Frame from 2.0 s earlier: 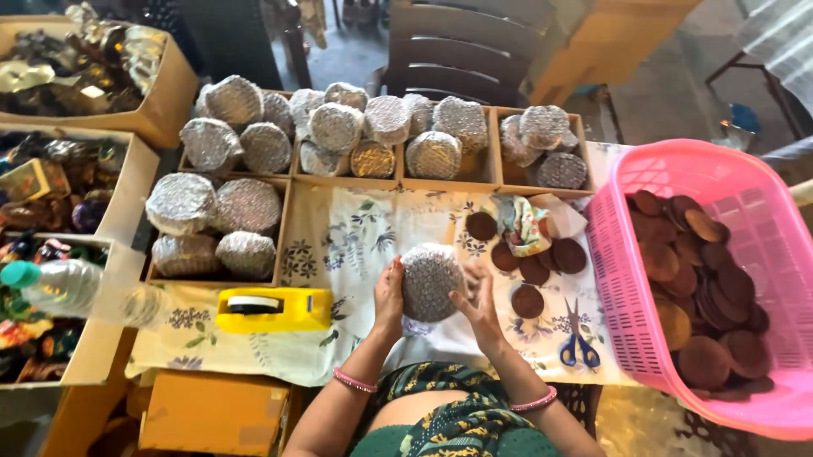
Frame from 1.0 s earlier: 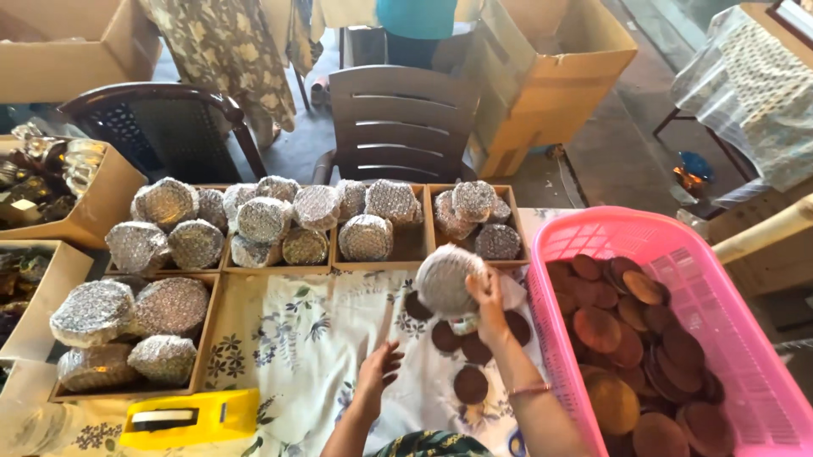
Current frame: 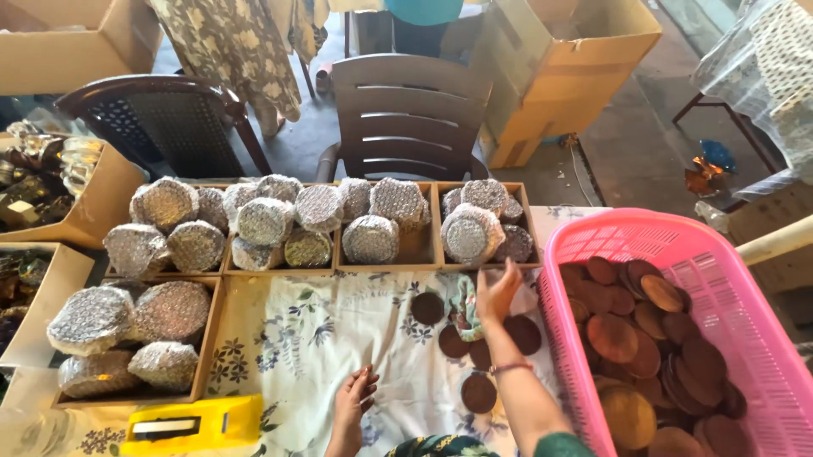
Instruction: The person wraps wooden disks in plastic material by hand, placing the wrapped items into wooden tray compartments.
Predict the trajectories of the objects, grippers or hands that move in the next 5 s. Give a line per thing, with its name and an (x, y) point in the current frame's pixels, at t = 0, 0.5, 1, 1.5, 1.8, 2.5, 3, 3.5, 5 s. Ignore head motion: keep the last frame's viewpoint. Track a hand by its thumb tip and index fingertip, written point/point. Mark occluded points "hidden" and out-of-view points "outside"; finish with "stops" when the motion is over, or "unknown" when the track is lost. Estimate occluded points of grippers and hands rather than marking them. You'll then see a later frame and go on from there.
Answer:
small brown wooden bowl: hidden hidden outside outside outside (316, 402) (361, 384) (364, 383) hidden
patterned wiping cloth: (466, 308) (466, 308) (466, 308) (466, 308) (466, 308) (449, 304) (418, 324) (354, 376) (352, 330)
left hand: (365, 373)/(372, 368) (246, 445)/outside outside outside outside (324, 418)/(316, 399) (337, 383)/(343, 377) (352, 368)/(367, 368) (331, 348)/(368, 333)
right hand: (483, 270)/(512, 257) (435, 338)/(443, 326) (355, 368)/(351, 356) (361, 368)/(356, 356) (370, 380)/(367, 366) (444, 344)/(456, 302) (420, 345)/(420, 336) (372, 410)/(360, 384) (350, 355)/(348, 334)

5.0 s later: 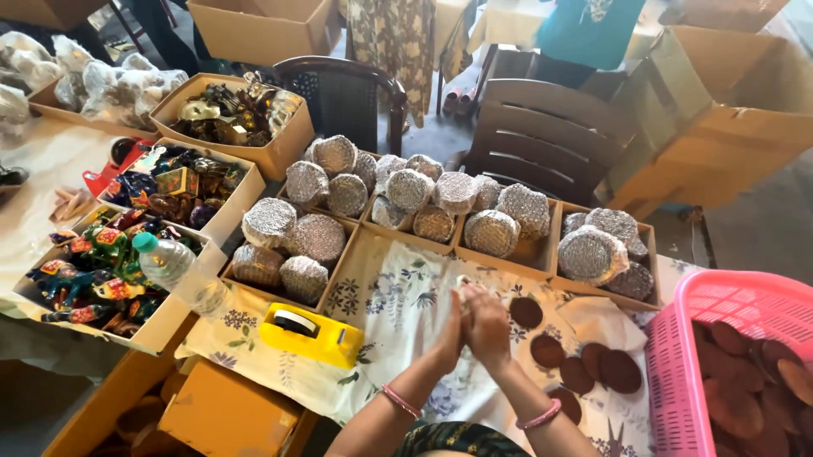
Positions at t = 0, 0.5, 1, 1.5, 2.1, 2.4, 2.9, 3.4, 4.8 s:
small brown wooden bowl: hidden (479, 294) (491, 321) (479, 325) (466, 328) (476, 320) stops
patterned wiping cloth: (465, 292) (460, 300) (496, 312) (491, 291) (490, 340) (460, 339) (464, 331) (474, 325) (480, 334)
left hand: (450, 295)/(481, 297) (432, 273)/(470, 277) (489, 314)/(493, 311) (501, 309)/(494, 306) (457, 293)/(463, 300) (483, 319)/(491, 302) (458, 292)/(482, 296) (464, 296)/(479, 286) (471, 298)/(492, 300)
right hand: (466, 306)/(468, 289) (463, 331)/(458, 309) (509, 288)/(509, 276) (487, 294)/(485, 291) (491, 309)/(482, 308) (479, 320)/(477, 310) (465, 331)/(465, 315) (479, 323)/(478, 308) (483, 330)/(485, 323)

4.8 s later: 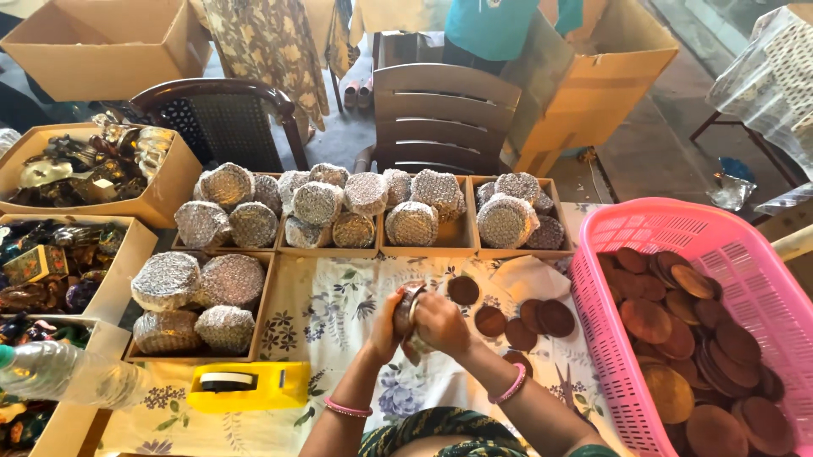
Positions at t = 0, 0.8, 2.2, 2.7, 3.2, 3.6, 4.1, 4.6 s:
small brown wooden bowl: (406, 311) (416, 301) (421, 327) (409, 317) (418, 307) (395, 317) (414, 337) (414, 339)
patterned wiping cloth: (414, 324) (421, 295) (412, 336) (434, 298) (431, 316) (429, 331) (418, 304) (417, 309)
left hand: (398, 290)/(419, 285) (405, 292)/(409, 267) (405, 310)/(420, 303) (388, 294)/(407, 284) (432, 313)/(411, 277) (391, 305)/(382, 286) (402, 328)/(402, 304) (405, 338)/(402, 325)
right hand: (417, 318)/(416, 311) (417, 298)/(414, 282) (411, 345)/(412, 327) (443, 301)/(437, 307) (412, 338)/(409, 318) (432, 321)/(423, 310) (421, 320)/(406, 300) (425, 325)/(411, 304)

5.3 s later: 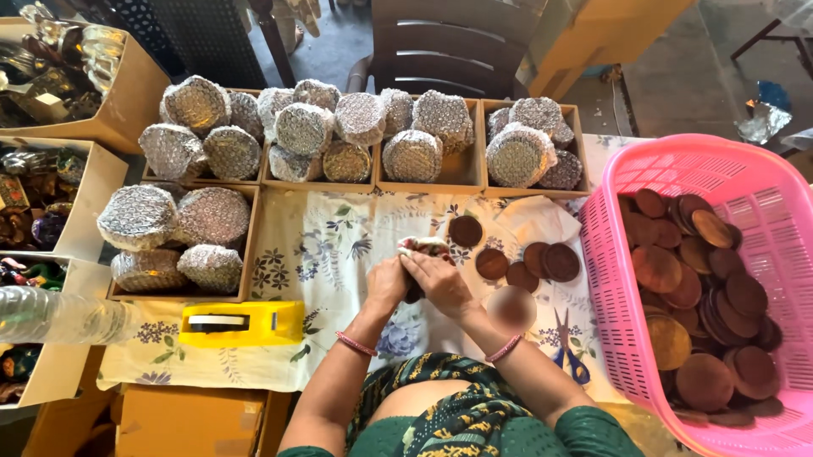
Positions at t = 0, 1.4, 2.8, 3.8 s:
right hand: (422, 271)/(407, 254) (424, 264)/(413, 252) (427, 265)/(412, 246) (436, 267)/(423, 246)

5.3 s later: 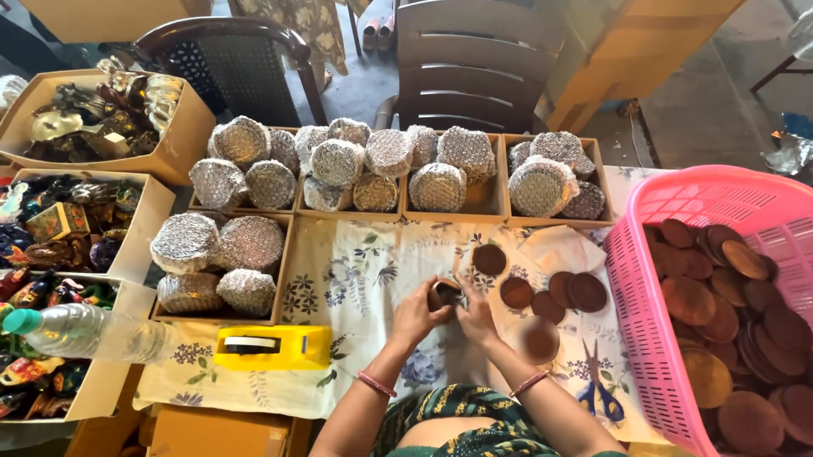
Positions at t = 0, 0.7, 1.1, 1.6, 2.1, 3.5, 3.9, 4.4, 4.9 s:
small brown wooden bowl: (445, 297) (438, 307) (446, 304) (437, 280) (429, 281) (440, 296) (433, 274) (409, 293) (430, 295)
patterned wiping cloth: (455, 291) (449, 285) (446, 281) (446, 282) (448, 269) (427, 265) (456, 237) (436, 289) (446, 260)
left hand: (450, 308)/(433, 276) (426, 300)/(432, 288) (430, 305)/(432, 293) (429, 273)/(441, 265) (418, 266)/(432, 254) (439, 290)/(438, 276) (441, 287)/(431, 258) (390, 270)/(428, 264) (430, 286)/(427, 253)
right hand: (458, 301)/(456, 274) (448, 301)/(436, 278) (455, 295)/(441, 273) (455, 265)/(461, 255) (438, 290)/(439, 264) (443, 274)/(432, 260) (437, 277)/(463, 244) (417, 329)/(407, 317) (437, 284)/(432, 271)

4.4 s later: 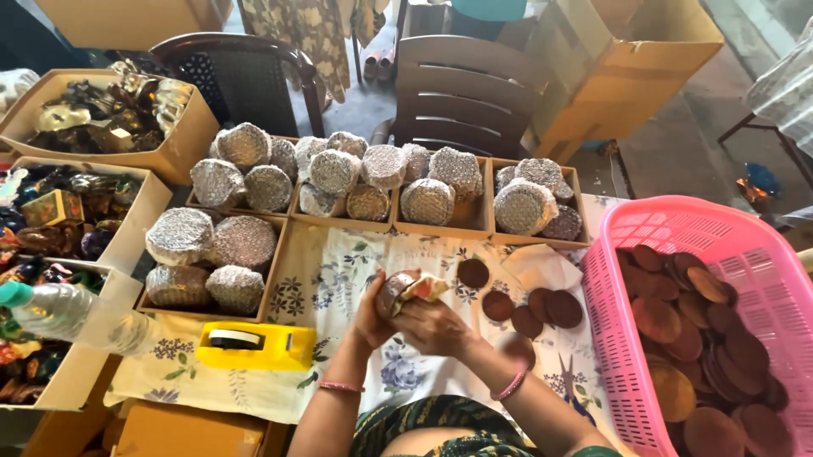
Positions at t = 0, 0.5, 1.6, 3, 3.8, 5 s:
small brown wooden bowl: (396, 294) (417, 297) (419, 283) (427, 286) (420, 294) (430, 283)
patterned wiping cloth: (423, 291) (433, 265) (402, 301) (430, 290) (438, 302) (431, 290)
left hand: (380, 271)/(416, 268) (418, 287)/(415, 257) (399, 274)/(418, 259) (414, 275)/(426, 259) (415, 279)/(422, 261) (409, 264)/(437, 263)
right hand: (402, 328)/(393, 316) (424, 287)/(420, 274) (414, 310)/(408, 301) (434, 268)/(445, 269) (446, 287)/(428, 290) (415, 307)/(413, 296)

